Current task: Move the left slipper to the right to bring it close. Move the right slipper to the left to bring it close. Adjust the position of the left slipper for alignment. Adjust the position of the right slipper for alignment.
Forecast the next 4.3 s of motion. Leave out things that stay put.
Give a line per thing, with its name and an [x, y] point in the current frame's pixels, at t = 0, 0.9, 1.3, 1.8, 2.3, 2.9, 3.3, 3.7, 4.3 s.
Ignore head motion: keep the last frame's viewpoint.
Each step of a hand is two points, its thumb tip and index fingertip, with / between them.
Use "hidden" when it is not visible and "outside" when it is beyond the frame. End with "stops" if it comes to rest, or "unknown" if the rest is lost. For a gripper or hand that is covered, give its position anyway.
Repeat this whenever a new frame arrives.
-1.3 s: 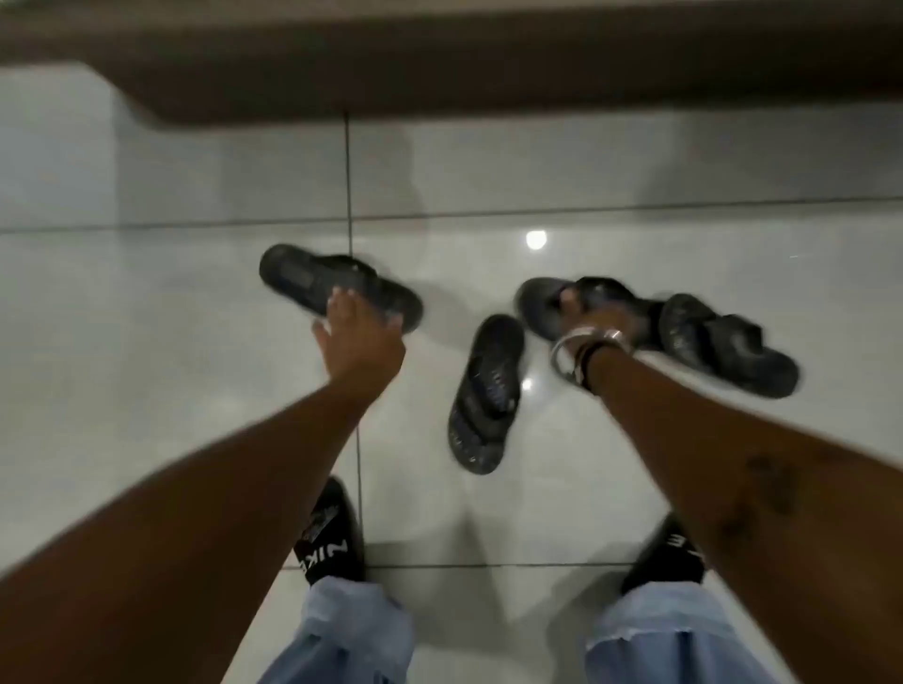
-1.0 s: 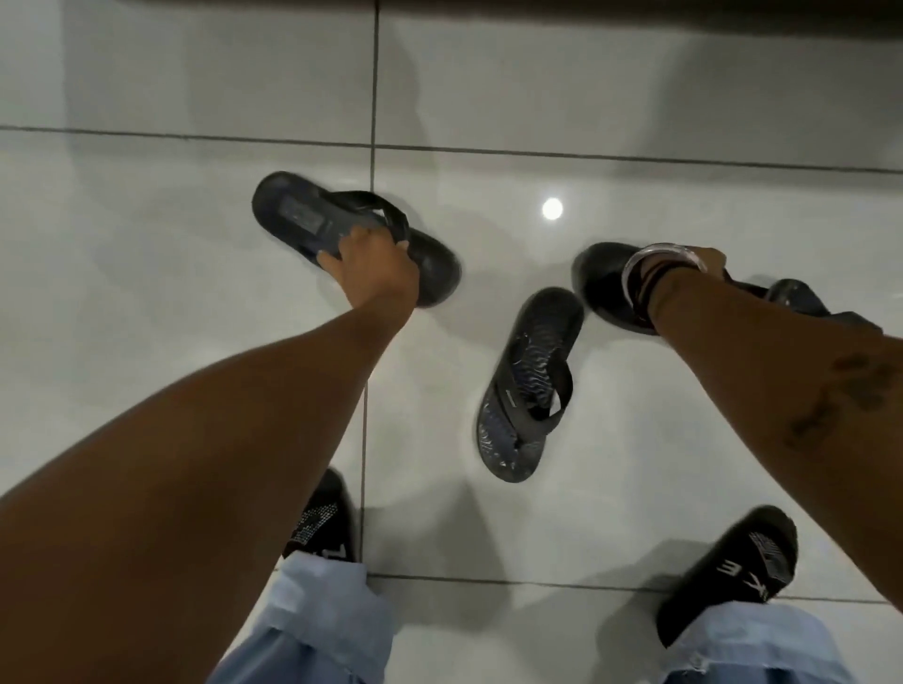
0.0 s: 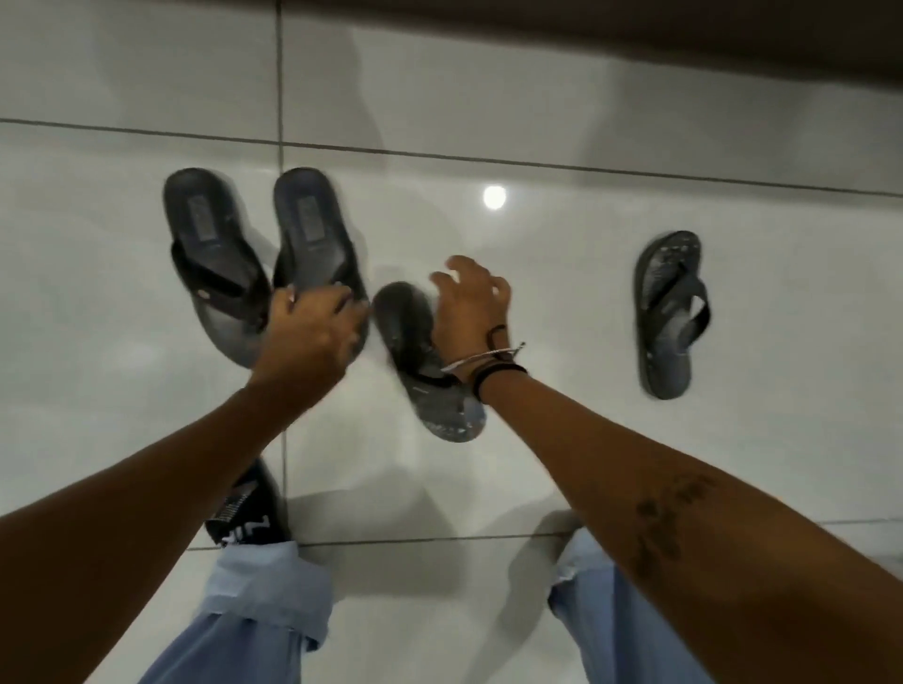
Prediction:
black flip-flop with gray heel label: [220, 268] [220, 268] [220, 268] [220, 268] [237, 286] [229, 260] [235, 253] stops
black flip-flop with patterned footbed: [426, 361] [468, 351] [536, 326] [538, 327] [538, 327] [538, 327] [538, 327] [538, 327] [616, 282]
black flip-flop with patterned footbed: [670, 313] [642, 314] [597, 329] [599, 322] [599, 322] [599, 322] [599, 322] [607, 326] [669, 276]
left hand: [349, 327]/[355, 310] [493, 379]/[487, 387] [566, 353]/[561, 359] [386, 291]/[355, 277] [292, 297]/[286, 311] [269, 273]/[269, 286] [274, 256]/[275, 275] [429, 272]/[405, 235] [469, 346]/[463, 267]
right hand: [440, 313]/[433, 285] [664, 317]/[674, 314] [604, 336]/[625, 355] [483, 348]/[504, 291] [404, 353]/[442, 290] [415, 352]/[439, 288] [417, 342]/[444, 300] [574, 308]/[600, 315] [638, 280]/[638, 290]

